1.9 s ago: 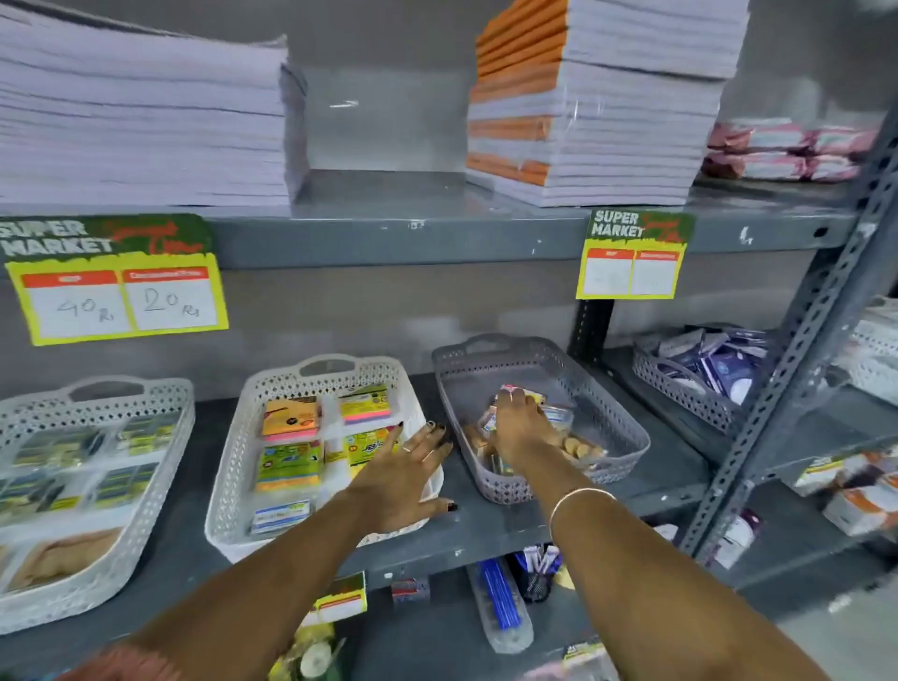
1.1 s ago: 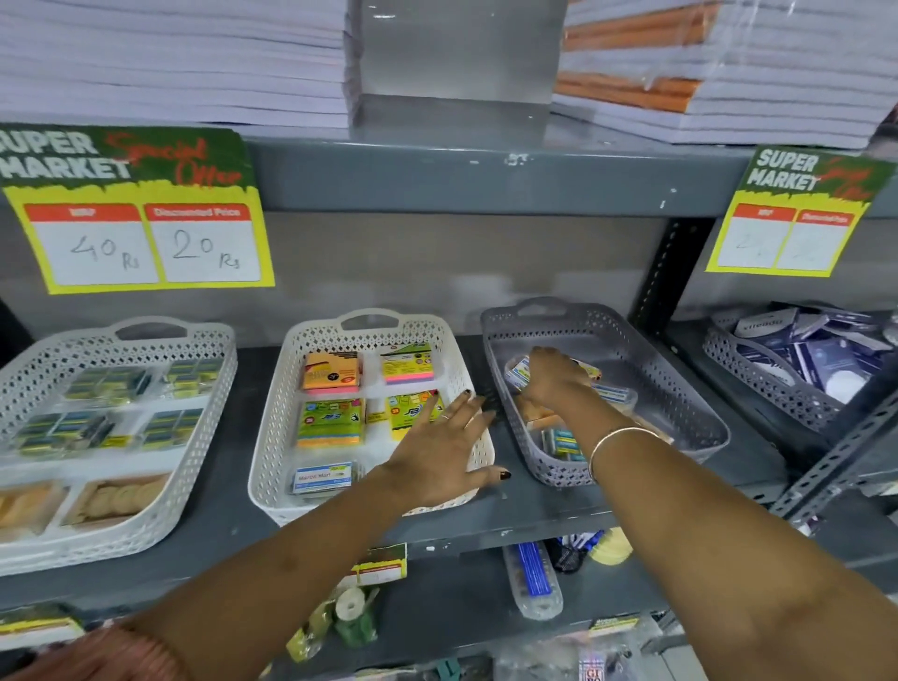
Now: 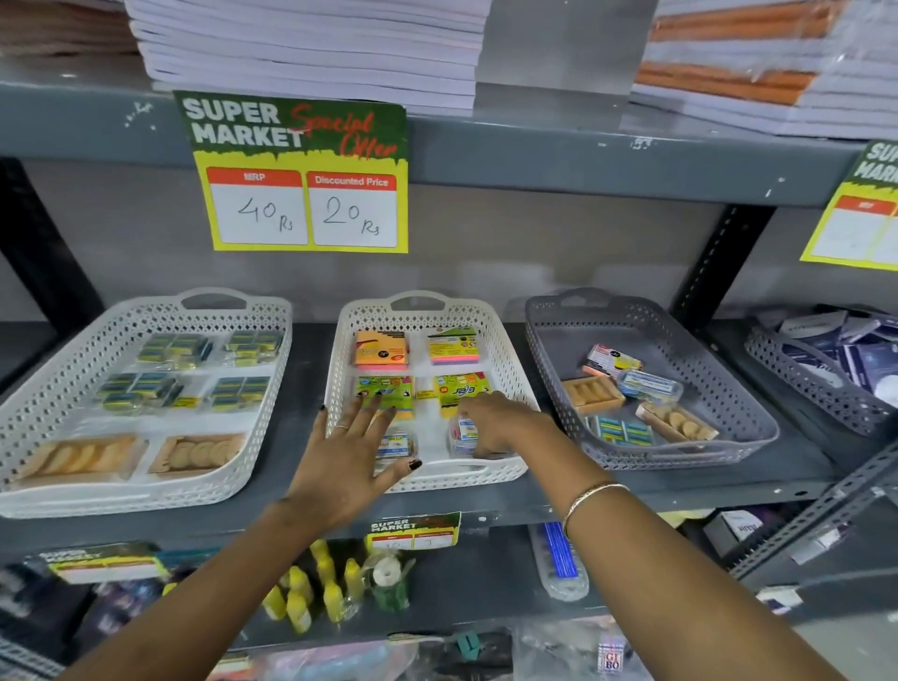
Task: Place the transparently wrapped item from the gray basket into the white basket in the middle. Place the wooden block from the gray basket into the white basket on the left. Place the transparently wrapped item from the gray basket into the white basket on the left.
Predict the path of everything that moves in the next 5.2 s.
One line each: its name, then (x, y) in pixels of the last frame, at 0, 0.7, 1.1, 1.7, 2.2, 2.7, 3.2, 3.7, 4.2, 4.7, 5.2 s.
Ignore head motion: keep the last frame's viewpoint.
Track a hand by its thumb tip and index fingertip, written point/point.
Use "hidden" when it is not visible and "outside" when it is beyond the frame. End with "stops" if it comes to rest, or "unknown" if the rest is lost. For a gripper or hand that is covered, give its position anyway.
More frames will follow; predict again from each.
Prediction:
orange-tan wooden block: (592, 393) (577, 393) (572, 383) (506, 302) (155, 396) (178, 444) (193, 442) stops
clear pack of blue-green items: (622, 431) (622, 431) (622, 431) (622, 431) (622, 431) (622, 431) (622, 431) (622, 431) (622, 431) (618, 403) (453, 323)
left hand: (412, 459)/(397, 395) (586, 472)/(579, 400) (588, 474)/(582, 404) (422, 412)/(406, 341) (91, 479)/(106, 405) (100, 473)/(102, 419) (79, 467)/(101, 390) (411, 440)/(406, 361) (580, 465)/(569, 397) (580, 461)/(570, 396) (324, 429)/(316, 358)
right hand: (476, 451)/(464, 410) (589, 398)/(584, 368) (586, 388)/(577, 366) (491, 313)/(501, 295) (168, 425)/(203, 398) (174, 464)/(196, 412) (188, 430)/(221, 363) (492, 375)/(512, 343) (620, 425)/(614, 412) (608, 422)/(605, 394) (451, 347)/(465, 312)

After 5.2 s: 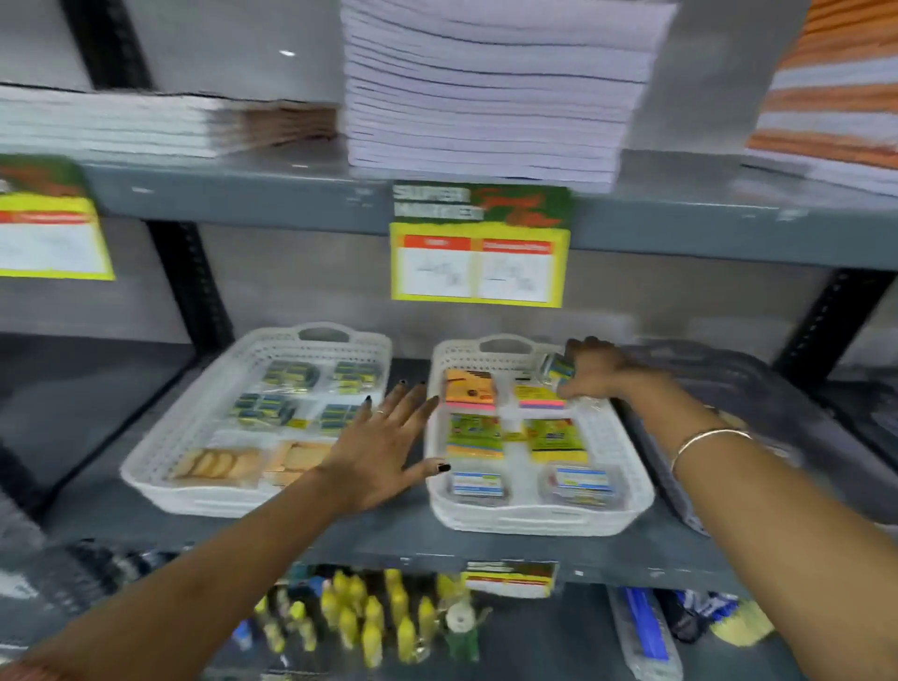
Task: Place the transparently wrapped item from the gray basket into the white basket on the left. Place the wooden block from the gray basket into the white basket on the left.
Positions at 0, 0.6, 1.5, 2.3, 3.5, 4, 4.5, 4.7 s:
clear pack of blue-green items: (556, 369) (315, 382) (318, 410) (335, 415) stops
wooden block with round pieces: hidden hidden hidden (699, 413) (692, 404) (435, 364) (199, 444) (190, 455)
left hand: (428, 461)/(420, 392) (225, 482)/(253, 428) (228, 480)/(248, 418) (634, 525)/(638, 452) (652, 520)/(642, 448) (333, 480)/(327, 413) (184, 477)/(179, 421) (183, 478)/(182, 423)
right hand: (543, 391)/(555, 357) (323, 412)/(341, 368) (324, 414)/(334, 370) (695, 423)/(706, 405) (713, 415)/(722, 408) (432, 377)/(453, 355) (225, 446)/(249, 421) (216, 464)/(235, 435)

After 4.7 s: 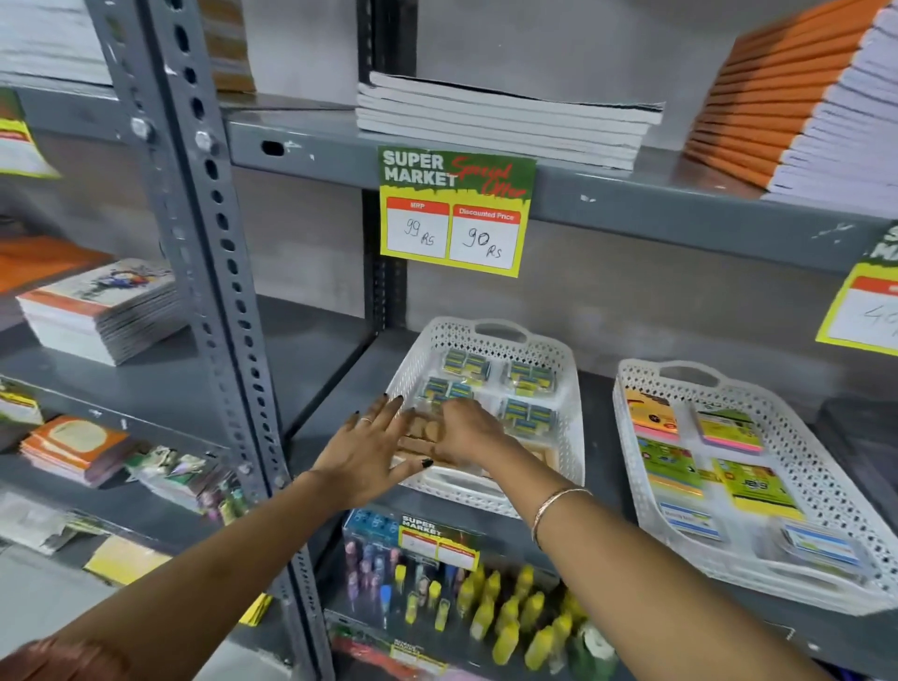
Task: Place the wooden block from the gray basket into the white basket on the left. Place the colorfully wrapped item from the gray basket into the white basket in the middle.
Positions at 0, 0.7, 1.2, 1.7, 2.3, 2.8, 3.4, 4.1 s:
wooden block with round pieces: (421, 433) (440, 438) stops
colorful wrapped sticky-note pack: outside outside outside outside outside (852, 440) (765, 483) (817, 494)
left hand: (428, 455)/(411, 400) (479, 454)/(461, 386) (829, 565)/(819, 482) outside outside (872, 579)/(846, 494) (838, 571)/(791, 502) outside
right hand: (432, 444)/(443, 419) (503, 440)/(515, 391) (843, 485)/(854, 457) outside (887, 506)/outside (811, 443)/(818, 404) (734, 506)/(723, 454) outside

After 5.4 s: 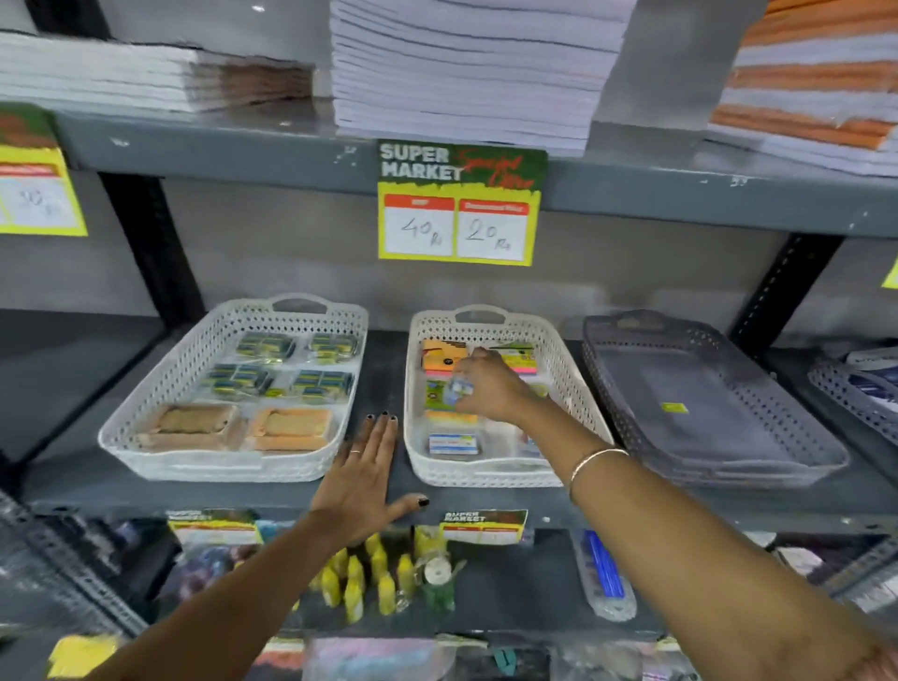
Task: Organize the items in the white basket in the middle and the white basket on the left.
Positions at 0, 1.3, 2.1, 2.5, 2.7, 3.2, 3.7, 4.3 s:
clear pack of blue-green items: (321, 385) (321, 385) (321, 385) (321, 385) (321, 385) (321, 385) (321, 385) (303, 380)
clear plastic box with blue-white label: (459, 388) (456, 436) stops
left hand: (427, 489)/(391, 413) (466, 425)/(454, 380) (470, 401)/(470, 363) (462, 413)/(466, 378) (466, 423)/(469, 382) (410, 362)/(407, 318) (206, 442)/(235, 394) (225, 399)/(236, 353)
right hand: (454, 404)/(456, 386) (522, 443)/(511, 405) (529, 398)/(526, 370) (525, 430)/(509, 380) (526, 429)/(503, 374) (459, 348)/(459, 313) (272, 444)/(275, 401) (271, 399)/(294, 361)

